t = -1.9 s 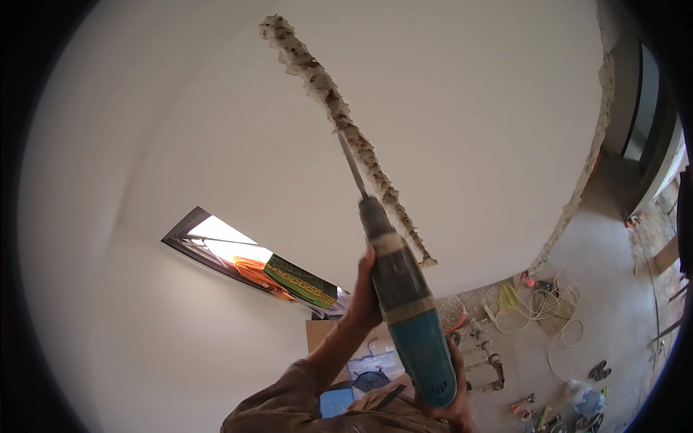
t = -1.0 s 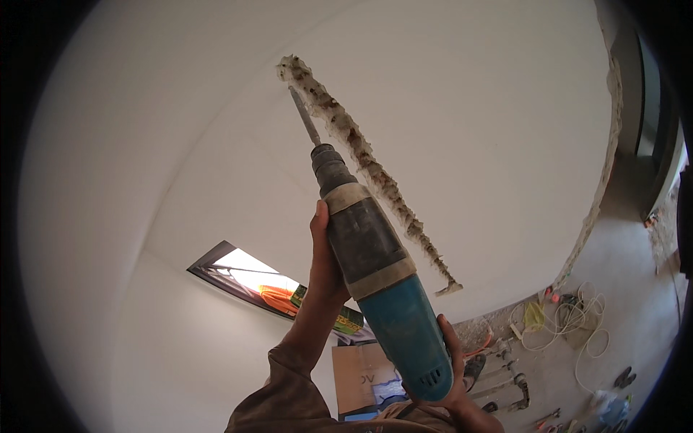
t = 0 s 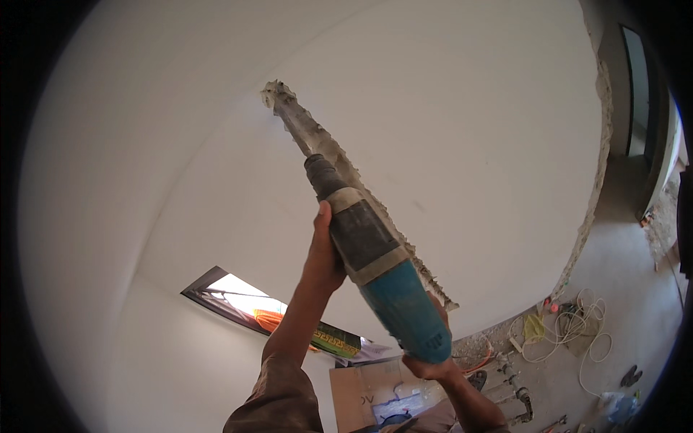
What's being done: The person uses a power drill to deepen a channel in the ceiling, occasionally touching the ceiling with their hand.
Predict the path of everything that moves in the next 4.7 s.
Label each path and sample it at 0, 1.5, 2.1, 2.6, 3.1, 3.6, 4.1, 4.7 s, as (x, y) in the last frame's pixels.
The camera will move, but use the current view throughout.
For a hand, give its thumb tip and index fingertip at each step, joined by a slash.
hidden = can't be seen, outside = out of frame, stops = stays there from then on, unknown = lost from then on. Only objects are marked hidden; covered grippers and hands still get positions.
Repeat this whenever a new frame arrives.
teal Makita power drill with chisel bit: (375, 255) (281, 261) (395, 286) (393, 277) (296, 218) (262, 134) (255, 113) (312, 202)
left hand: (317, 201)/(357, 200) (237, 188)/(302, 189) (306, 210)/(373, 203) (230, 207)/(357, 149) (194, 170)/(292, 117) (188, 125)/(296, 79) (190, 116)/(302, 73) (212, 151)/(322, 106)
right hand: (404, 357)/(427, 297) (319, 405)/(336, 326) (451, 432)/(481, 370) outside/(562, 390) outside/(510, 376) outside/(542, 407) outside/(541, 399) outside/(536, 399)

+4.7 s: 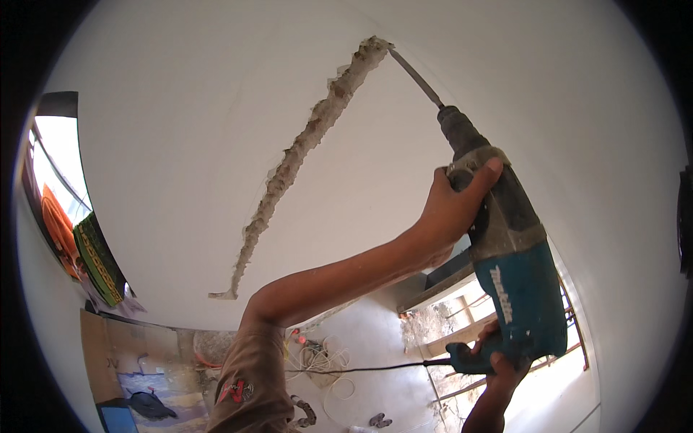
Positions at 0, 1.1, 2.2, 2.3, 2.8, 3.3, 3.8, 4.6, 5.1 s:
teal Makita power drill with chisel bit: (507, 236) (499, 200) (372, 289) (363, 292) (312, 270) (290, 247) (301, 279) (338, 237) (325, 260)
left hand: (496, 159)/(475, 174) (475, 116)/(473, 144) (380, 223)/(373, 226) (374, 230)/(362, 229) (352, 190)/(342, 202) (343, 180)/(323, 182) (357, 197)/(336, 202) (364, 166)/(350, 181) (356, 177)/(344, 195)
right hand: (495, 351)/(507, 310) (496, 334)/(509, 299) (345, 375)/(354, 350) (334, 379)/(339, 355) (273, 353)/(271, 341) (244, 331)/(245, 319) (266, 386)/(269, 346) (307, 346)/(332, 289) (320, 367)/(298, 316)

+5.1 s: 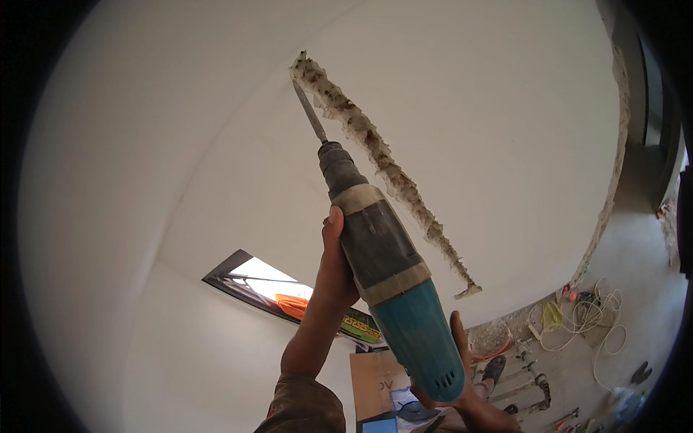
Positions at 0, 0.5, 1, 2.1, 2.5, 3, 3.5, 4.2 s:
teal Makita power drill with chisel bit: (390, 273) (330, 265) (321, 259) (420, 316) (465, 391) (454, 418) (455, 424) (448, 432)
left hand: (328, 206)/(373, 205) (278, 197)/(346, 188) (277, 195)/(341, 186) (380, 268)/(417, 261) (435, 366)/(456, 369) (420, 401)/(445, 402) (425, 411)/(451, 409) (420, 420)/(442, 414)
right hand: (420, 375)/(434, 319) (349, 396)/(386, 314) (346, 367)/(358, 304) (429, 395)/(460, 341) outside/(497, 399) outside/(484, 418) outside/(487, 425) outside/(485, 432)

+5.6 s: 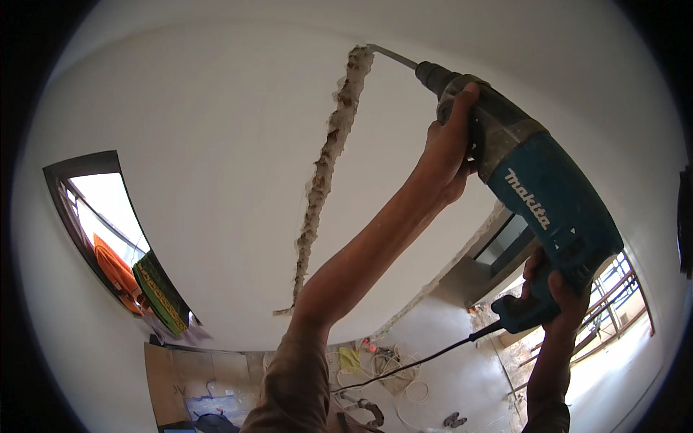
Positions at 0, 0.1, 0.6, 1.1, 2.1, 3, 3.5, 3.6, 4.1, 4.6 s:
teal Makita power drill with chisel bit: (514, 149) (514, 150) (514, 141) (512, 143) (529, 159) (496, 124) (524, 161) (513, 148) (521, 155) (519, 152)
left hand: (470, 89)/(487, 108) (471, 90)/(486, 109) (474, 84)/(492, 105) (470, 78)/(487, 106) (485, 91)/(492, 121) (456, 72)/(469, 99) (480, 93)/(496, 119) (471, 86)/(490, 114) (486, 92)/(481, 124) (486, 95)/(492, 119)
right hand: (556, 275)/(555, 232) (555, 271)/(553, 229) (559, 272)/(559, 227) (560, 271)/(559, 234) (560, 286)/(565, 241) (542, 236)/(548, 207) (548, 302)/(567, 250) (544, 287)/(562, 242) (549, 277)/(555, 242) (550, 263)/(548, 235)

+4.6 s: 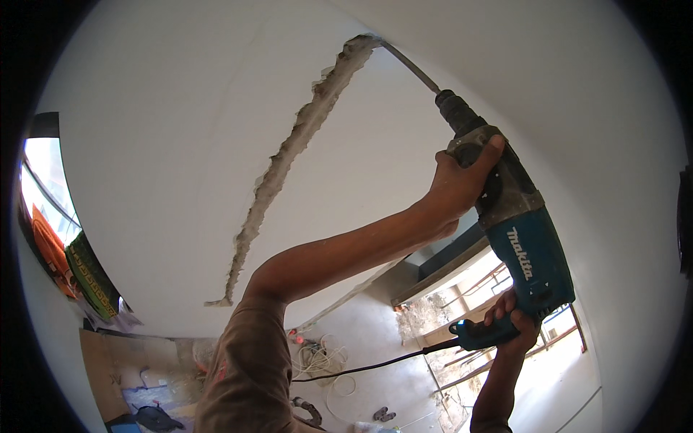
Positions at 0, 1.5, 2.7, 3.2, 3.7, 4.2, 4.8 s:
teal Makita power drill with chisel bit: (510, 204) (530, 186) (458, 245) (423, 223) (411, 268) (408, 252) (412, 235)
left hand: (499, 139)/(487, 159) (481, 94)/(493, 123) (450, 170)/(444, 177) (417, 146)/(416, 160) (410, 200)/(397, 196) (412, 183)/(396, 182) (420, 166)/(396, 171)
right hand: (515, 313)/(515, 283) (535, 346)/(543, 304) (432, 357)/(450, 324) (396, 334)/(407, 318) (379, 355)/(395, 327) (368, 340)/(384, 317) (380, 329)/(396, 304)

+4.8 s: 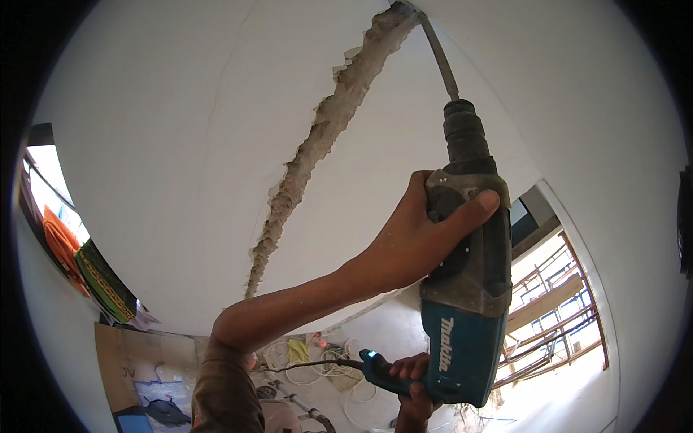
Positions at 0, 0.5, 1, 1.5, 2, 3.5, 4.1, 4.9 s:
teal Makita power drill with chisel bit: (466, 281) (429, 289) (348, 343) (324, 283) (286, 246) (255, 352) (271, 281) (253, 301)
left hand: (493, 195)/(448, 190) (441, 209)/(418, 200) (382, 282)/(351, 251) (369, 228)/(322, 197) (339, 204)/(292, 164) (275, 318)/(246, 289) (328, 192)/(297, 185) (297, 225)/(268, 213)
right hand: (411, 385)/(433, 355) (383, 372)/(388, 351) (311, 404)/(308, 395) (283, 356)/(287, 335) (235, 327)/(238, 320) (253, 400)/(246, 379) (232, 363)/(240, 341) (221, 377)/(228, 356)

